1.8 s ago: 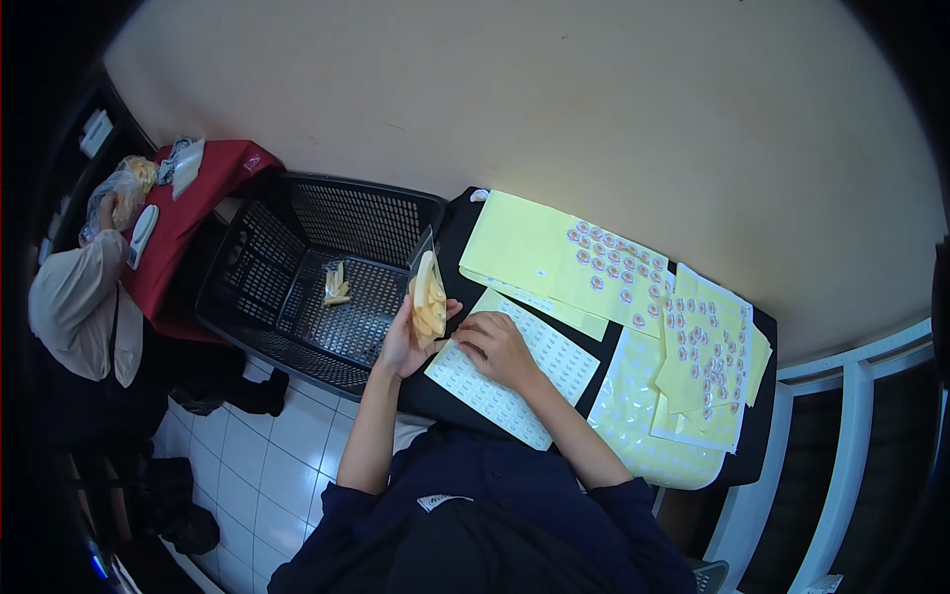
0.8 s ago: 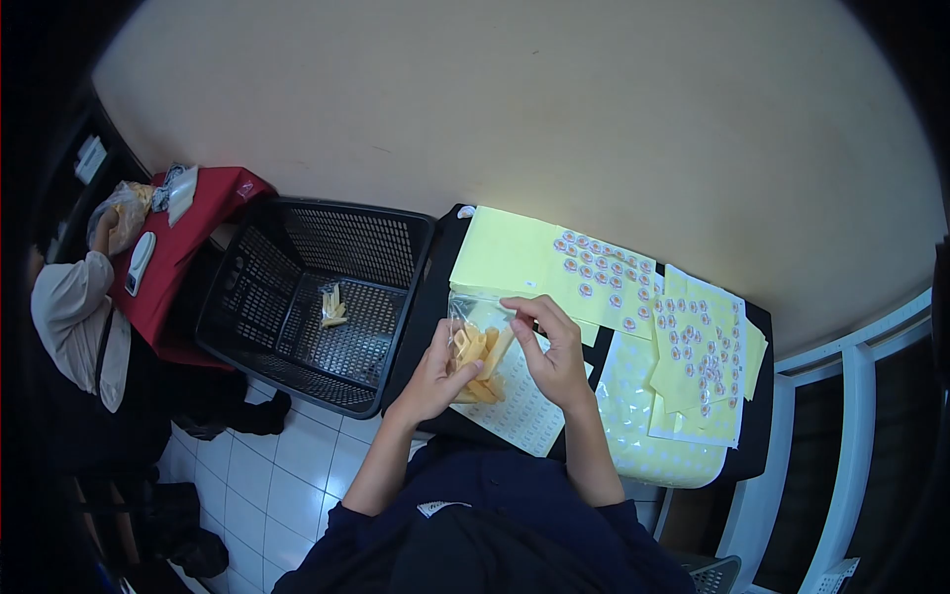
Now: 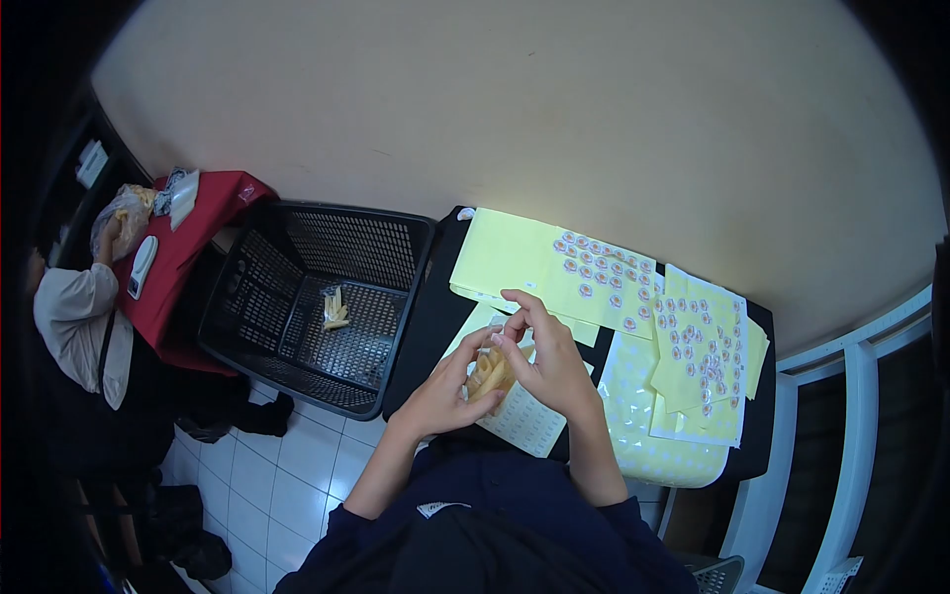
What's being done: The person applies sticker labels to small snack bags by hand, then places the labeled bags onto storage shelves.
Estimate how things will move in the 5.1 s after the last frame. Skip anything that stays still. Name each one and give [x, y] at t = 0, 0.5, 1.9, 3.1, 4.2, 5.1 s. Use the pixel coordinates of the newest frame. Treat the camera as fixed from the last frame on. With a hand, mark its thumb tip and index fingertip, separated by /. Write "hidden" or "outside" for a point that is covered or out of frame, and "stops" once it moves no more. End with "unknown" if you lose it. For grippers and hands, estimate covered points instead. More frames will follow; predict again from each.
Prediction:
clear bag of yellow snack sticks: [491, 370] [492, 371] [500, 354] [544, 311] [551, 322] [553, 340]
round pink logo sticker: [585, 291] [585, 291] [585, 291] [594, 289] [587, 311] [572, 343]
small white printed label: [496, 337] [498, 329] hidden hidden [532, 271] [548, 282]
left hand: [501, 396]/[494, 330] [503, 397]/[496, 331] [504, 308]/[519, 316] [537, 276]/[558, 280] [548, 329]/[541, 296] [548, 353]/[538, 302]
right hand: [501, 340]/[507, 299] [503, 336]/[511, 299] [608, 300]/[609, 288] [601, 290]/[602, 293] [604, 315]/[591, 303] [580, 342]/[583, 316]

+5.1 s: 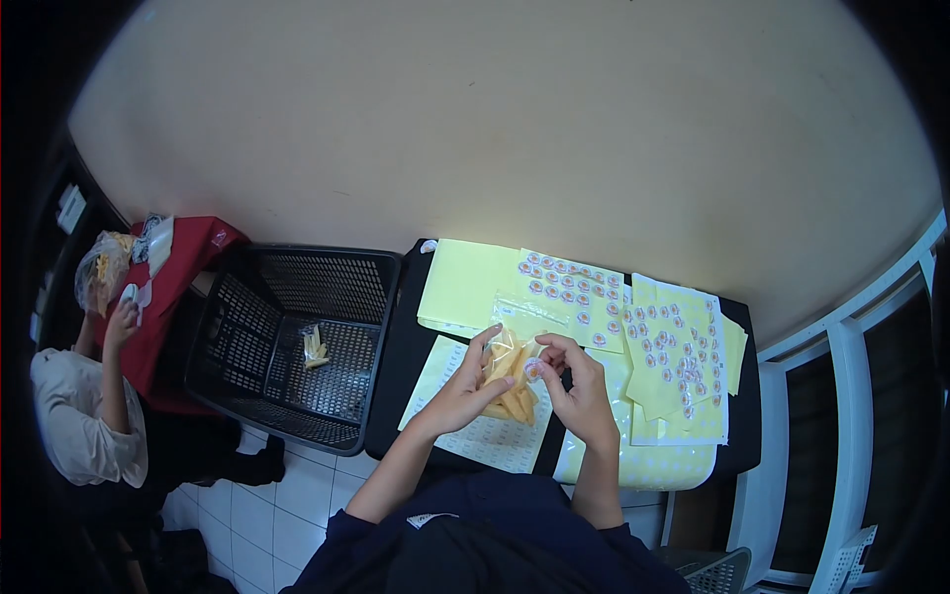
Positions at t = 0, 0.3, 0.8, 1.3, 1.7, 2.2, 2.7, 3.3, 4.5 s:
clear bag of yellow snack sticks: [515, 367] [519, 364] [522, 356] [519, 352] [521, 355] [523, 365] [536, 382] [527, 515] hidden
round pink logo sticker: [533, 368] [524, 368] [531, 359] [525, 359] [519, 365] [515, 371] [527, 385] [520, 486] outside
right hand: [541, 366]/[541, 341] [534, 365]/[534, 342] [540, 357]/[547, 338] [530, 359]/[541, 339] [530, 365]/[553, 338] [526, 367]/[577, 319] [528, 402]/[575, 345] [518, 496]/[573, 451] outside

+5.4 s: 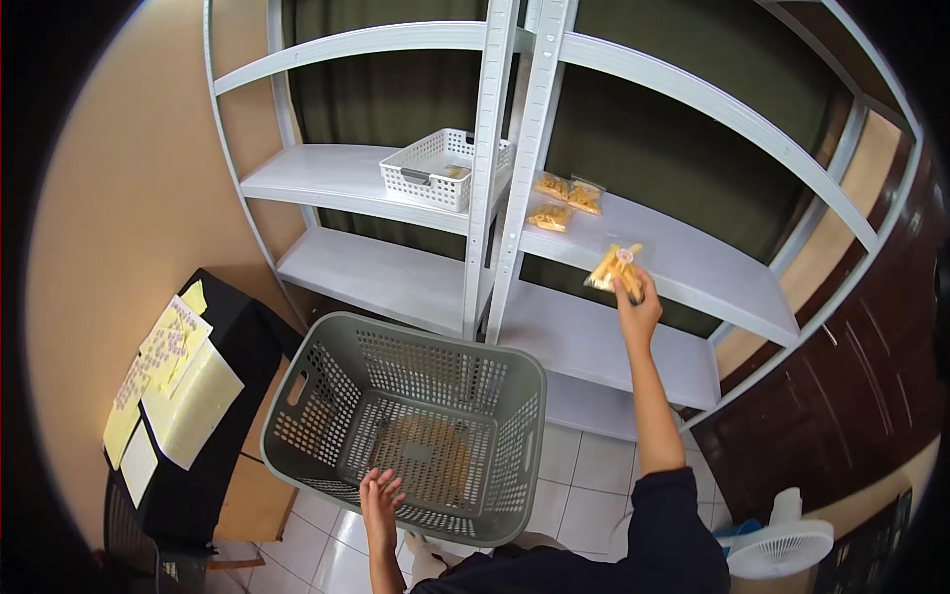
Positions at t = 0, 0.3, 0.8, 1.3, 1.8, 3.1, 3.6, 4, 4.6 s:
clear bag of yellow snack sticks: [616, 267] [595, 230] [583, 225] [554, 238] hidden hidden hidden hidden hidden
clear bag of yellow snack sticks: [168, 567] [168, 567] [168, 567] [168, 567] [168, 567] [168, 567] [164, 565] [168, 560] [100, 490]
left hand: [368, 482]/[377, 469] [400, 499]/[404, 487] [402, 510]/[403, 501] [365, 545]/[354, 533] outside [132, 567]/[131, 569] [165, 558]/[167, 578] [174, 561]/[162, 565] [105, 491]/[90, 494]
right hand: [616, 282]/[636, 270] [595, 234]/[611, 230] [584, 233]/[600, 225] [396, 465]/[391, 456] outside [162, 533]/[148, 522] [167, 532]/[153, 519] [161, 533]/[148, 519] [107, 496]/[101, 481]

